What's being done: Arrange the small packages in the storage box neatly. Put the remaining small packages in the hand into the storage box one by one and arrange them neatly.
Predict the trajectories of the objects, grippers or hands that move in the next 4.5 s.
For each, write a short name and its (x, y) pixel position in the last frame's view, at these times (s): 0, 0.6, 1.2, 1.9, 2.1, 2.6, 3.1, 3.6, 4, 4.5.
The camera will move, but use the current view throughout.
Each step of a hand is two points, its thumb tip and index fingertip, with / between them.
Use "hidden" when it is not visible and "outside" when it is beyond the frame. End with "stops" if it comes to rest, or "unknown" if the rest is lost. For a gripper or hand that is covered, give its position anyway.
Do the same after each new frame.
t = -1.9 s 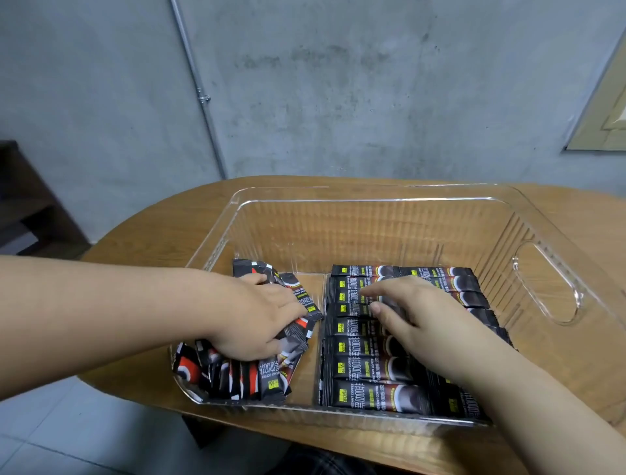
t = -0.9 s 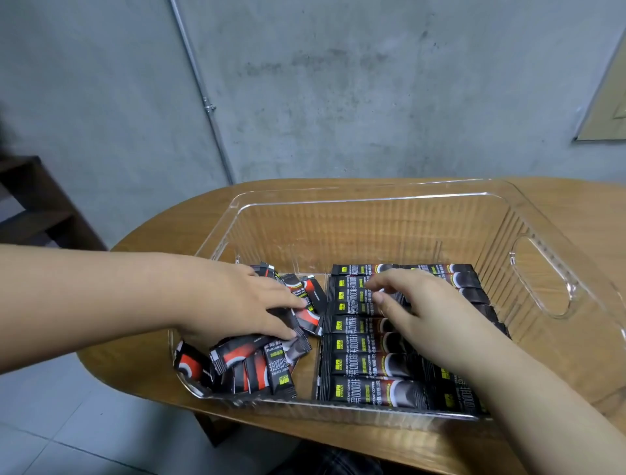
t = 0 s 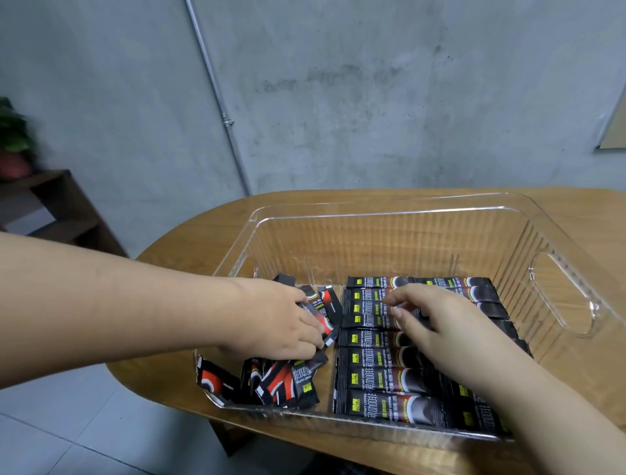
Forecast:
large bundle of black coffee sachets: (274, 353) (284, 346) (278, 338) (281, 331) (283, 330) (288, 324) (301, 308) (359, 287) (431, 238) (407, 240)
left hand: (266, 344)/(316, 348) (273, 354)/(311, 357) (277, 349)/(298, 355) (278, 333)/(301, 339) (276, 331)/(304, 339) (294, 325)/(299, 328) (294, 322)/(320, 317) (364, 293)/(376, 288) (435, 262)/(442, 240) (433, 250)/(447, 235)
right hand: (391, 301)/(378, 294) (395, 305)/(383, 302) (400, 308)/(394, 306) (399, 311)/(392, 313) (400, 313)/(392, 315) (396, 309)/(387, 311) (407, 300)/(397, 301) (482, 284)/(470, 276) (528, 253)/(519, 236) (456, 226)/(412, 221)

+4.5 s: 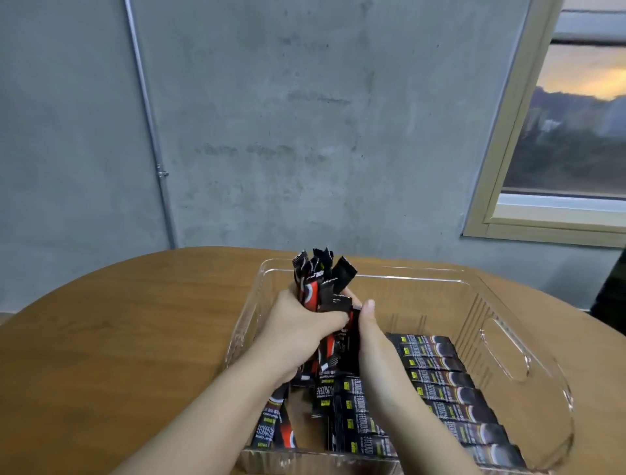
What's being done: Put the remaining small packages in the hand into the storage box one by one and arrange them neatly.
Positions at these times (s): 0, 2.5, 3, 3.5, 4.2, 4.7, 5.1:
large bundle of black coffee sachets: (323, 309) (309, 309) (307, 311) (309, 320) (323, 344) (320, 349) (315, 344)
few black coffee sachets: hidden hidden hidden (314, 259) (363, 281) (377, 316) (367, 335)
left hand: (343, 318)/(352, 307) (349, 305)/(333, 291) (339, 328)/(333, 306) (332, 336)/(323, 310) (339, 367)/(334, 314) (336, 368)/(332, 323) (335, 357)/(325, 328)

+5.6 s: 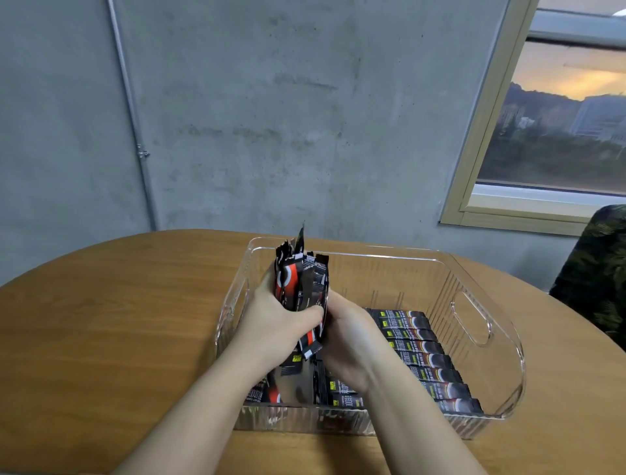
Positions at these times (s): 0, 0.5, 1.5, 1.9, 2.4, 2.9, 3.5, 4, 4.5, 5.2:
large bundle of black coffee sachets: (300, 299) (186, 230) (182, 325) (179, 332) (182, 335) (171, 318) (197, 290) (260, 281) (269, 278) (176, 268)
small bunch of black coffee sachets: hidden (280, 336) (268, 328) (277, 334) (271, 337) (283, 291) (255, 271) hidden hidden hidden
left hand: (318, 310)/(316, 279) (212, 241)/(198, 212) (203, 330)/(192, 307) (202, 336)/(189, 312) (204, 341)/(191, 317) (195, 322)/(181, 297) (242, 302)/(238, 270) (283, 304)/(276, 260) (292, 297)/(286, 258) (199, 276)/(188, 240)
right hand: (304, 289)/(278, 287) (295, 327)/(285, 324) (249, 329)/(282, 333) (270, 332)/(286, 333) (266, 336)/(272, 338) (275, 300)/(278, 305) (243, 254)/(228, 269) (282, 271)/(276, 267) (270, 278)/(262, 281) (275, 278)/(253, 265)

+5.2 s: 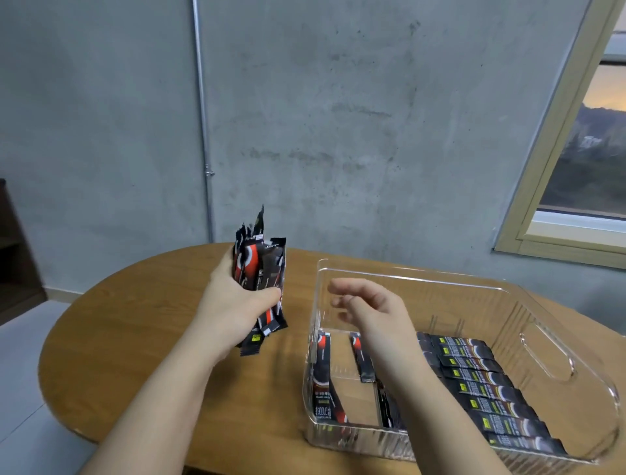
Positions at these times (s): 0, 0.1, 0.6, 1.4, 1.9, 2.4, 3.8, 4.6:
large bundle of black coffee sachets: (259, 284) (254, 301) (262, 339) stops
handful of black coffee sachets: (324, 394) (324, 394) (326, 398) (331, 338) (336, 355) (360, 294) (338, 328) (331, 330)
left hand: (277, 292)/(271, 260) (266, 312)/(268, 273) (268, 352)/(275, 317) (269, 351)/(277, 319) (269, 351)/(276, 319) (269, 353)/(274, 329) (270, 352)/(276, 319) (269, 352)/(276, 324)
right hand: (343, 300)/(326, 287) (359, 322)/(344, 316) (315, 406)/(335, 401) (323, 345)/(340, 349) (334, 353)/(339, 352) (356, 303)/(359, 309) (336, 344)/(348, 336) (321, 347)/(336, 339)

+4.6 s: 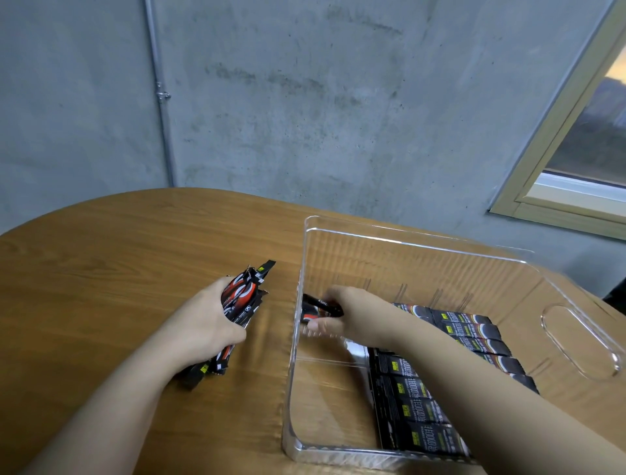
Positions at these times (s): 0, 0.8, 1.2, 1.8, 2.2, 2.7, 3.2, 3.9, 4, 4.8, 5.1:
large bundle of black coffee sachets: (233, 320) (232, 319) (231, 321) (232, 320) (231, 321) (231, 321) (232, 320) (232, 322) (232, 324) (220, 352) (222, 354)
handful of black coffee sachets: (321, 310) (328, 323) (327, 330) (322, 335) (324, 333) (323, 331) (320, 331) (329, 331) (329, 332) (327, 338) (326, 341)
left hand: (238, 333)/(247, 297) (238, 334)/(245, 302) (241, 333)/(248, 280) (241, 333)/(248, 278) (241, 334)/(247, 281) (240, 334)/(247, 283) (240, 334)/(246, 283) (241, 334)/(247, 284) (241, 336)/(249, 284) (232, 371)/(245, 313) (234, 372)/(246, 315)
right hand: (305, 327)/(323, 314) (313, 315)/(327, 323) (322, 333)/(321, 309) (320, 330)/(323, 329) (345, 361)/(351, 359) (341, 334)/(330, 321) (333, 327)/(323, 311) (354, 358)/(317, 327) (352, 358)/(316, 329) (351, 346)/(320, 318) (350, 350)/(316, 321)

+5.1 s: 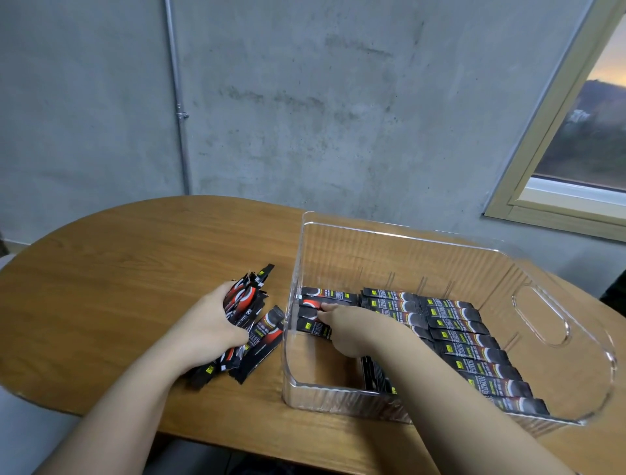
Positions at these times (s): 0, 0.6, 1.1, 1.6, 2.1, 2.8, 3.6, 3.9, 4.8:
large bundle of black coffee sachets: (234, 323) (223, 321) (211, 279) (273, 239) (251, 252) (242, 287) (235, 291) (221, 257) (238, 237)
pair of black coffee sachets: hidden hidden hidden (317, 226) (374, 252) (330, 354) (322, 353) (329, 354) (329, 354)
several black coffee sachets: hidden hidden hidden hidden hidden hidden hidden (261, 256) (309, 229)
left hand: (243, 338)/(253, 293) (238, 335)/(246, 298) (240, 295)/(237, 264) (303, 262)/(314, 236) (283, 267)/(281, 236) (269, 299)/(266, 265) (270, 299)/(265, 267) (256, 291)/(264, 251) (282, 247)/(278, 226)
right hand: (343, 326)/(315, 304) (329, 295)/(316, 277) (306, 264)/(300, 250) (281, 226)/(281, 229) (367, 227)/(370, 246) (298, 354)/(319, 349) (310, 343)/(316, 326) (298, 243)/(294, 243) (297, 222)/(289, 220)

